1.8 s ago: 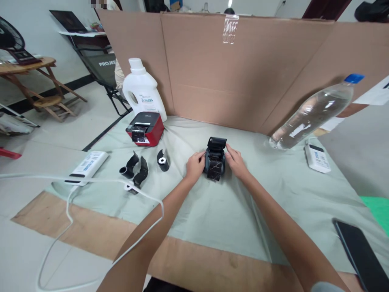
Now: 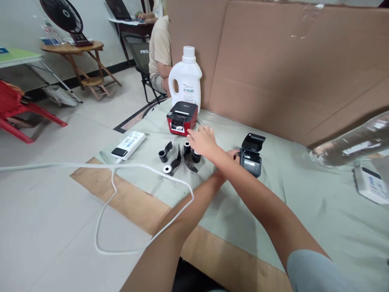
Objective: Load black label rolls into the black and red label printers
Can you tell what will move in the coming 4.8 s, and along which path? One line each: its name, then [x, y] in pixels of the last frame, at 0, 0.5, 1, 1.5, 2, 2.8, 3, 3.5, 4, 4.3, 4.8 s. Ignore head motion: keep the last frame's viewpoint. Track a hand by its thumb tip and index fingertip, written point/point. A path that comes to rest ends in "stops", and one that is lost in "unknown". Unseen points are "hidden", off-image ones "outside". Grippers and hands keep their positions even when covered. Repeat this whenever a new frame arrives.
black label printer: [251, 158] [253, 161] [252, 167] [283, 162] [283, 162] [283, 162] [277, 159] [270, 158] [265, 163] [261, 163] [252, 165]
black label roll, white core: [196, 156] [200, 158] [233, 142] [256, 147] [257, 148] [258, 155] [252, 159] [250, 163] [249, 178] [252, 177] [254, 179]
left hand: [237, 157]/[243, 152] [236, 157]/[241, 151] [237, 155]/[239, 158] [253, 150]/[251, 139] [264, 156]/[260, 148] [255, 173]/[244, 156] [255, 178]/[243, 161] [256, 178]/[239, 158] [252, 183]/[245, 165] [255, 183]/[247, 164] [253, 183]/[253, 167]
right hand: [189, 138]/[190, 137] [197, 161]/[197, 158] [236, 149]/[238, 142] [266, 149]/[262, 144] [266, 147]/[261, 151] [266, 153]/[260, 150] [256, 154]/[251, 151] [255, 153]/[256, 147] [258, 156]/[256, 152] [251, 153]/[253, 148] [246, 156]/[251, 151]

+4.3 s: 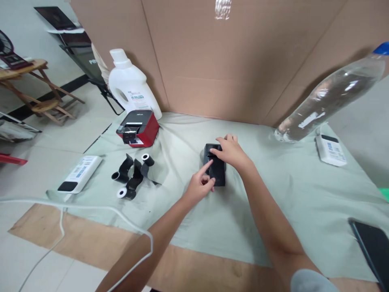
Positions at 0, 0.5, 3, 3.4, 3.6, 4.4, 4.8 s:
black label printer: [213, 161] [211, 163] [306, 166] stops
red label printer: [138, 129] [138, 129] [205, 151] [212, 157] stops
left hand: [217, 180]/[211, 161] [216, 180]/[216, 163] [188, 152]/[189, 140] [198, 160]/[199, 150] [198, 159]/[198, 152] [198, 158]/[190, 160] [196, 158]/[188, 161]
right hand: [212, 149]/[215, 143] [210, 153]/[216, 145] [203, 173]/[213, 144] [212, 176]/[221, 152] unknown

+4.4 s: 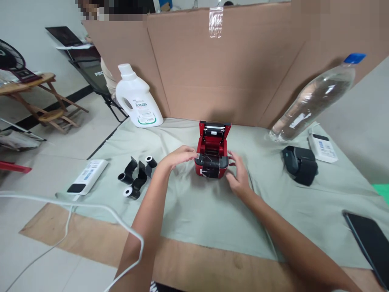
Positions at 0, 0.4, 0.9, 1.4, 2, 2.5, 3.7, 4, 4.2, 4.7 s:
black label roll, dark core: [126, 176] [126, 176] [126, 176] [126, 176] [124, 177] [191, 144] [212, 153] [214, 153] hidden hidden
black label roll, long tail: [211, 162] [211, 157] [192, 140] [151, 143] [157, 148] stops
right hand: [227, 170]/[226, 151] [214, 152]/[209, 154] [199, 140]/[196, 131] [153, 145]/[158, 142] [123, 174]/[116, 175] [191, 141]/[195, 137] [228, 132]/[224, 128] [226, 140]/[224, 139] [225, 152]/[226, 153] [223, 153]/[219, 142]

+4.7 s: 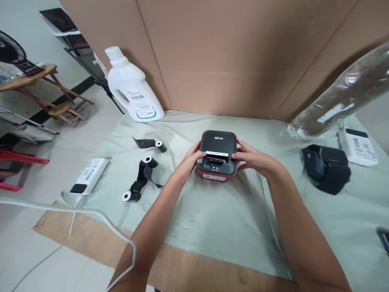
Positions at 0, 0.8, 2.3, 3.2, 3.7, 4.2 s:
red label printer: [217, 155] [217, 155] [217, 156] [152, 126] [144, 131] [143, 132]
black label roll, long tail: [157, 145] [157, 145] [117, 176] stops
left hand: [205, 153]/[206, 140] [203, 153]/[206, 140] [125, 172]/[120, 169] unknown
right hand: [231, 155]/[226, 139] [227, 155]/[225, 138] [243, 149]/[236, 140] [146, 147]/[155, 119] unknown

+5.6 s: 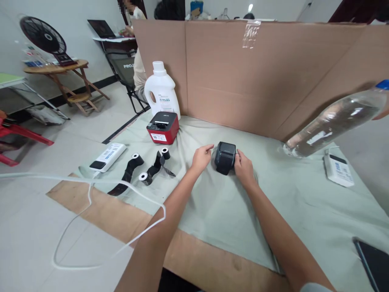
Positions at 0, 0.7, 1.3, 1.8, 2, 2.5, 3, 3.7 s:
left hand: [210, 150]/[216, 147] [207, 158]/[216, 149] [208, 158]/[218, 149] [207, 158]/[218, 149] [207, 157]/[217, 149] [208, 156]/[216, 146] [210, 157]/[217, 148] [216, 152]/[216, 143]

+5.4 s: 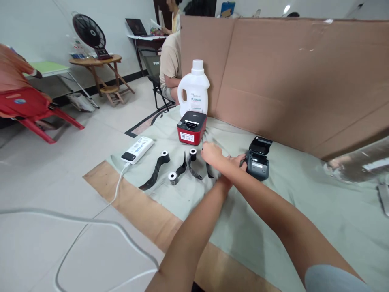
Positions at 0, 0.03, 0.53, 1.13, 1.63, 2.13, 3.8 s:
black label roll, long tail: [163, 158] [163, 158] [165, 155] [264, 158] [259, 165] [257, 168] [260, 180]
left hand: [246, 163]/[247, 155] [246, 163]/[247, 155] [245, 163]/[247, 155] [251, 166]/[251, 151] [252, 173]/[262, 168] [251, 173]/[261, 169] [250, 181]/[260, 178]
right hand: [203, 152]/[203, 150] [202, 151]/[203, 149] [166, 157]/[161, 154] [265, 155]/[259, 149] [257, 155]/[250, 152] [259, 157]/[255, 152] [258, 158]/[257, 150]

